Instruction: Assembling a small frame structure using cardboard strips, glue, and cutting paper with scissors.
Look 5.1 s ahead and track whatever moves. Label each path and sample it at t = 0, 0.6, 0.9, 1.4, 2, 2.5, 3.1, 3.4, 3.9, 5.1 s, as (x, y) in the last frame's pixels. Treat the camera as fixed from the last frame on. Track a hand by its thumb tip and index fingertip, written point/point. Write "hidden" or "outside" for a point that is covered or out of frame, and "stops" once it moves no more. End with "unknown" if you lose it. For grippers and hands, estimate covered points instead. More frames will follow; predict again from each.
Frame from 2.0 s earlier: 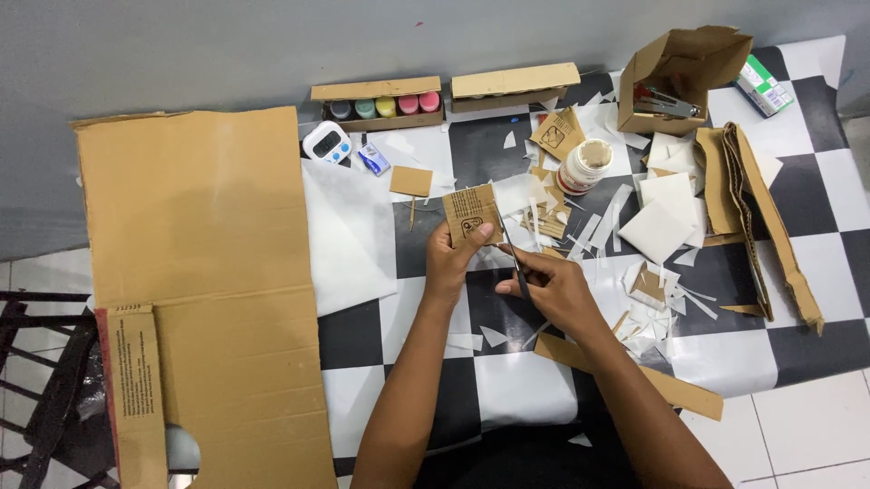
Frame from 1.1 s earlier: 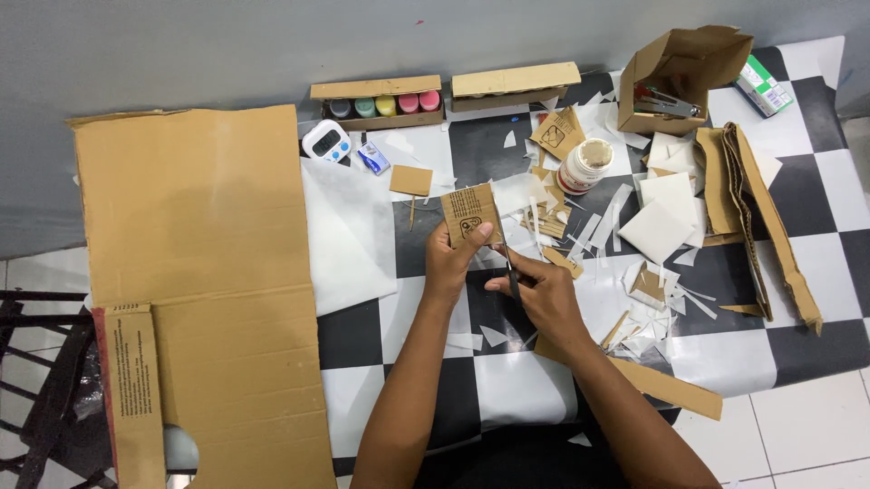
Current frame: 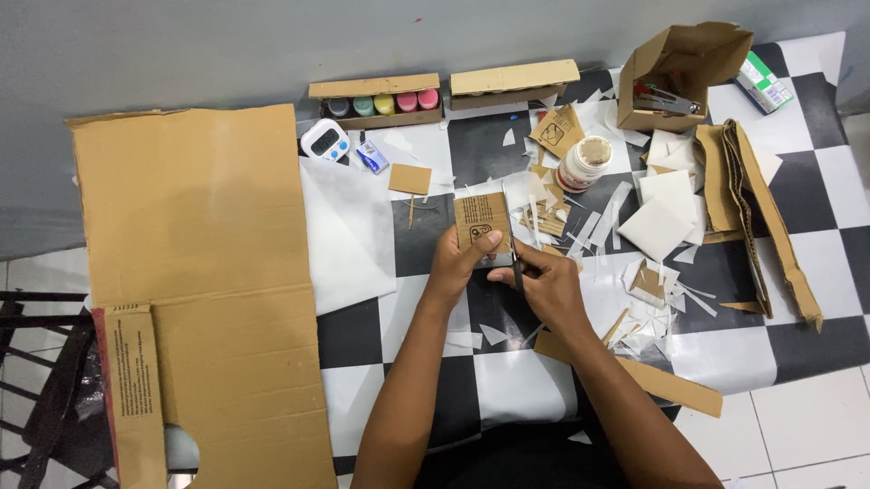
small cardboard square with one white side: (483, 221) (484, 216) (454, 209) (451, 214) (460, 217) (461, 219) (466, 222) (463, 221) (461, 210) (517, 236)
black-handled scissors: (515, 258) (532, 242) (527, 248) (504, 258) (500, 259) (502, 260) (505, 260) (519, 252) (596, 280) hidden
left hand: (505, 228)/(494, 232) (498, 225)/(495, 231) (475, 209)/(463, 200) (468, 213)/(453, 209) (481, 218)/(464, 210) (481, 218)/(465, 213) (486, 223)/(471, 217) (480, 221)/(467, 214) (472, 215)/(462, 207) (496, 227)/(498, 205)
right hand: (489, 274)/(502, 236) (504, 260)/(516, 224) (500, 272)/(512, 231) (484, 288)/(489, 247) (480, 281)/(486, 246) (480, 278)/(489, 244) (482, 278)/(491, 250) (491, 267)/(502, 251) (589, 297)/(609, 263) (535, 248)/(536, 247)

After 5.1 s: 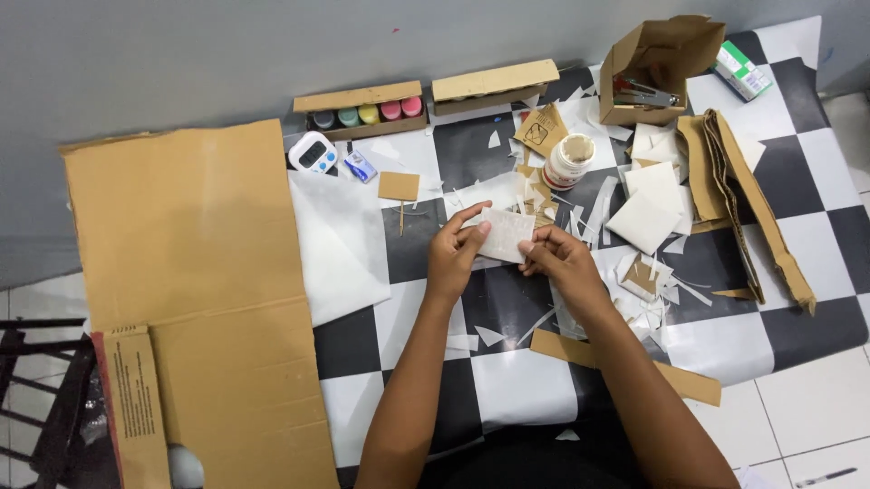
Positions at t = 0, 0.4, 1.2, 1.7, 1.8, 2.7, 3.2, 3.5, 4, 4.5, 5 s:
small cardboard square with one white side: (504, 235) (508, 235) (504, 241) (493, 242) (493, 242) (522, 173) stops
large translucent white sheet: (340, 249) (340, 249) (340, 249) (340, 249) (340, 249) (332, 238) (391, 250) (453, 260) (473, 290) (487, 274) (570, 233)
left hand: (484, 227)/(485, 206) (484, 227)/(484, 204) (489, 234)/(490, 212) (495, 240)/(496, 213) (494, 240)/(496, 216) (369, 255)/(360, 231) (431, 320)/(412, 290) (373, 317)/(327, 305) (403, 341)/(407, 324) (443, 335)/(398, 276) (302, 268)/(305, 256)
right hand: (524, 245)/(525, 245) (527, 245)/(527, 247) (516, 257)/(524, 247) (519, 247)/(525, 248) (521, 248)/(526, 247) (511, 247)/(527, 209) (486, 254)/(473, 247) (604, 275)/(610, 286) (603, 341)/(549, 249) (624, 276)/(625, 277) (805, 212)/(774, 179)

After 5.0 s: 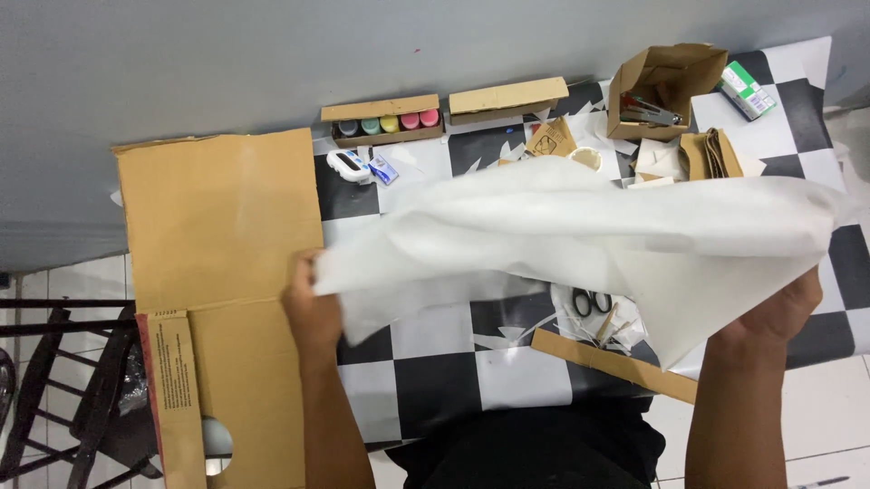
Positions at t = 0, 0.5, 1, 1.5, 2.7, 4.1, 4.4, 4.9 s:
large translucent white sheet: (578, 244) (327, 320) (326, 284) (326, 286) (370, 319) (405, 326) (451, 297) (331, 264)
left hand: (326, 266)/(329, 255) (178, 342)/(159, 341) (76, 411)/(35, 406) (139, 403)/(127, 374) (331, 302)/(286, 281) (459, 259)/(508, 232) (415, 204)/(414, 193) (221, 194)/(245, 178)
right hand: (801, 235)/(775, 202) (643, 255)/(662, 244) (557, 351)/(549, 334) (549, 328)/(560, 300) (579, 338)/(570, 325) (630, 272)/(597, 297) (564, 288)/(719, 232) (471, 338)/(463, 287)

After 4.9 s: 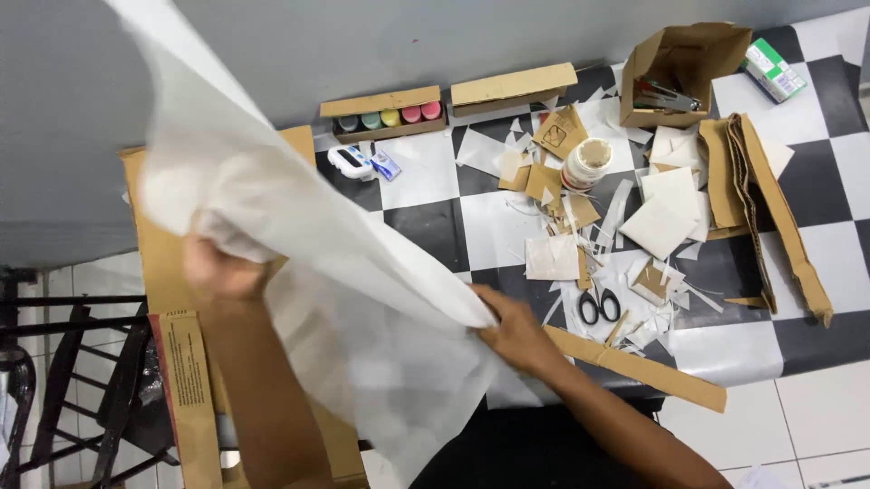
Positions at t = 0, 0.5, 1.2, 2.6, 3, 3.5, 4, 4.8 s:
small cardboard square with one white side: (552, 257) (552, 257) (552, 257) (547, 255) (559, 257) (573, 261) (517, 304) (557, 282)
large translucent white sheet: (326, 258) (293, 214) (311, 242) (306, 260) stops
left hand: (213, 191)/(238, 173) (105, 293)/(108, 274) (84, 342)/(88, 321) (479, 320)/(468, 276) (499, 362)/(505, 340) (503, 351)/(503, 343) (477, 359)/(495, 358) (483, 330)/(500, 338)
right hand: (469, 330)/(460, 279) (526, 229)/(518, 197) (507, 247)/(503, 234) (545, 274)/(537, 241) (560, 262)/(561, 242) (574, 267)/(590, 242) (526, 308)/(529, 280) (567, 285)/(582, 262)

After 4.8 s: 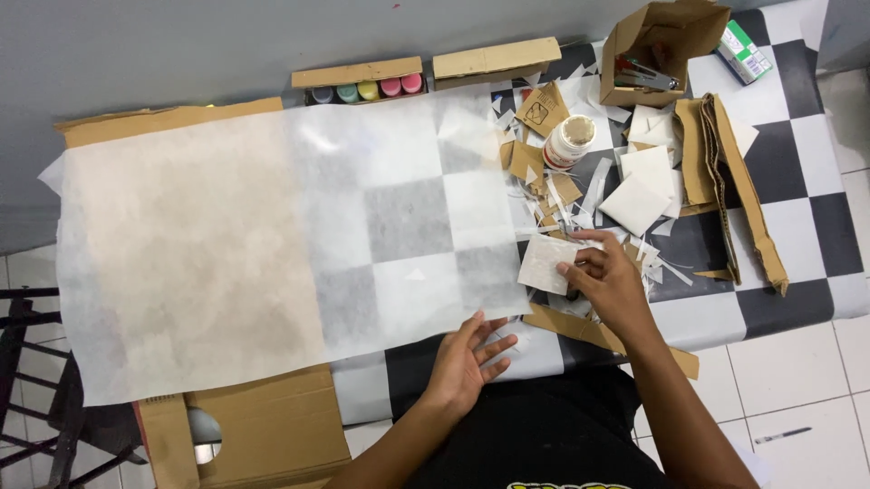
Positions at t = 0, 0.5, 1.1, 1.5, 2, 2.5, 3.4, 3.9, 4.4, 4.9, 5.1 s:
small cardboard square with one white side: (548, 264) (524, 260) (492, 254) (496, 251) (490, 263) (506, 273) (505, 269) (502, 268) stops
left hand: (479, 312)/(495, 320) (477, 319)/(481, 338) (468, 288)/(473, 275) (468, 281)/(476, 276) (470, 280)/(457, 263) (478, 285)/(466, 265) (493, 290)/(474, 276) (492, 289)/(474, 272) stops
right hand: (562, 265)/(575, 243) (545, 261)/(534, 269) (502, 244)/(502, 244) (504, 247)/(503, 239) (510, 253)/(504, 241) (518, 257)/(505, 236) (522, 257)/(513, 242) (519, 257)/(510, 243) stops

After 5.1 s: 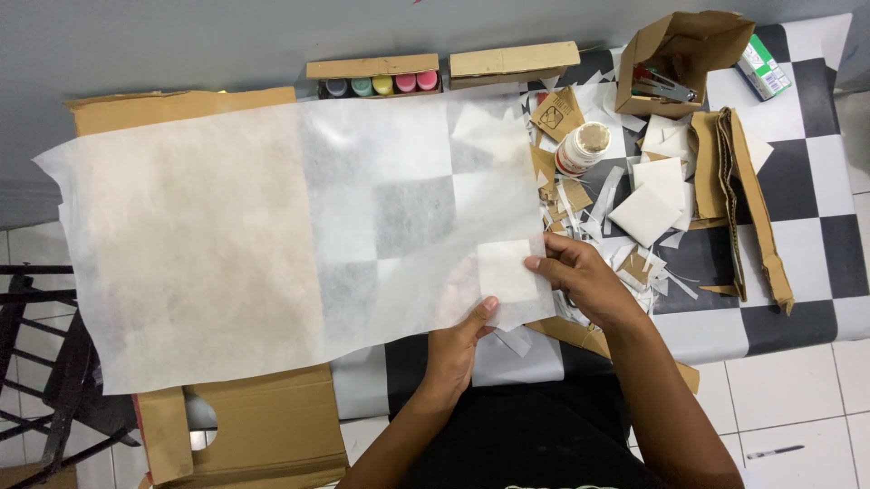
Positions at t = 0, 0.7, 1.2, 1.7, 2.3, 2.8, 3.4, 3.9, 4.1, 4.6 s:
left hand: (501, 294)/(483, 271) (479, 285)/(483, 279) (490, 289)/(483, 283) (488, 287)/(478, 279) (486, 287)/(469, 277) (484, 286)/(466, 276) (481, 287)/(461, 276) (480, 288)/(462, 278) (483, 285)/(463, 275) (485, 290)/(474, 279)
right hand: (525, 261)/(512, 243) (525, 262)/(513, 244) (524, 264)/(512, 244) (523, 266)/(512, 245) (521, 269)/(510, 247) (521, 270)/(511, 247) (521, 278)/(515, 254) (521, 279)/(515, 258) (521, 274)/(515, 257) (512, 269)/(508, 257)

